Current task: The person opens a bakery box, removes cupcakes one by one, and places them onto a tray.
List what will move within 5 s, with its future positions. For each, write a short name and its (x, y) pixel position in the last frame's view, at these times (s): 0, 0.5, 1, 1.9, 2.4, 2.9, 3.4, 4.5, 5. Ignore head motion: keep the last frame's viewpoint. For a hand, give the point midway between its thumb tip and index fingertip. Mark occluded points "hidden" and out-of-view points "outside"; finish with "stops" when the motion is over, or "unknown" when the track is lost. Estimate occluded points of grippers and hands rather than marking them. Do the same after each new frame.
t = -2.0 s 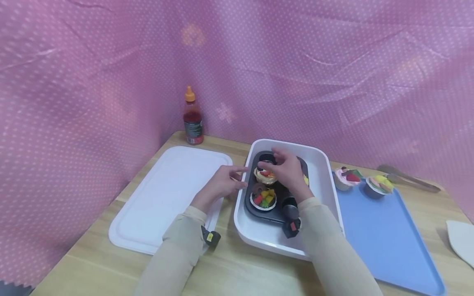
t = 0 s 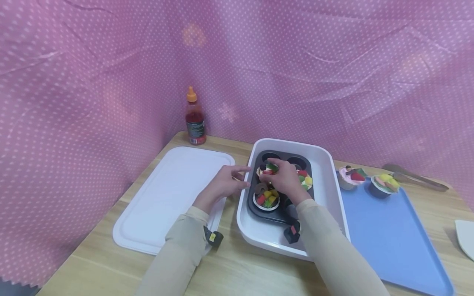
cream cupcake with dark berry and green leaf: (267, 172) (268, 172) (269, 171) (270, 171) (270, 168) (276, 166) (292, 163) (323, 162) (346, 172)
right hand: (261, 167) (262, 166) (264, 165) (265, 165) (268, 158) (272, 155) (287, 153) (320, 152) (345, 161)

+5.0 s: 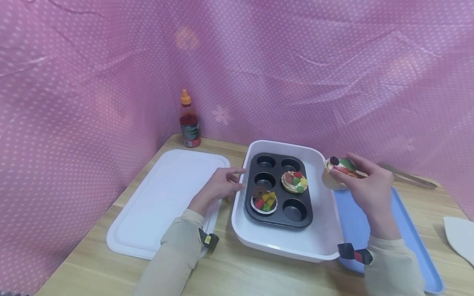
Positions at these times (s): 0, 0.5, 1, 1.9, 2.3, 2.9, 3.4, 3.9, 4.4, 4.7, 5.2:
cream cupcake with dark berry and green leaf: (338, 173) (353, 181) (359, 190) (354, 195) (354, 198) (351, 198) (350, 200) (353, 202) (353, 205) stops
right hand: (337, 161) (353, 172) (357, 181) (352, 186) (351, 188) (347, 191) (345, 192) (348, 194) stops

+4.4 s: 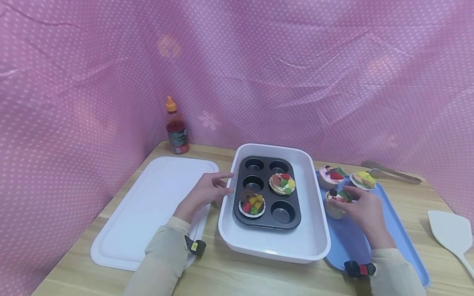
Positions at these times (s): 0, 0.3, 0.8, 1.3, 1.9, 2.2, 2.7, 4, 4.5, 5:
right hand: (333, 196) (333, 196) (333, 196) (332, 195) (338, 177) (326, 159) (291, 157) (272, 176) stops

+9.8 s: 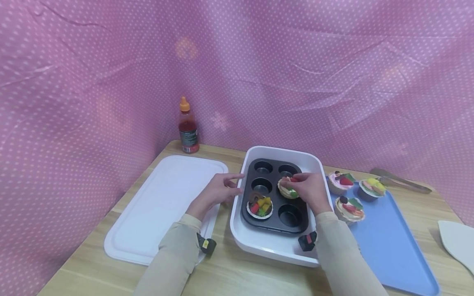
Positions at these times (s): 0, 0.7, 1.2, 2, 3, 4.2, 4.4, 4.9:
cream cupcake with red, green and yellow fruit: (290, 187) (289, 186) (289, 186) (289, 185) (290, 185) (296, 179) stops
right hand: (284, 180) (283, 181) (283, 182) (283, 180) (285, 178) (292, 171) stops

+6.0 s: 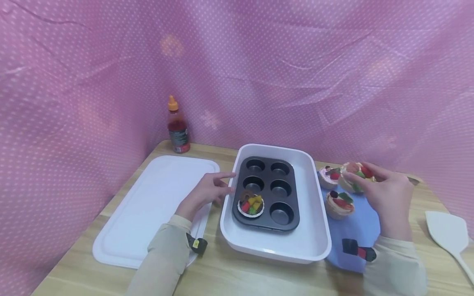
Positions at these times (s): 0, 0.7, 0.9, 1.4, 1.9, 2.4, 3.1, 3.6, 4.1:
cream cupcake with red, green and yellow fruit: (355, 177) (377, 203) (374, 205) (373, 210) (375, 214) stops
right hand: (351, 167) (374, 192) (372, 193) (369, 199) (370, 201) (371, 202) (375, 189) (330, 175) (269, 187)

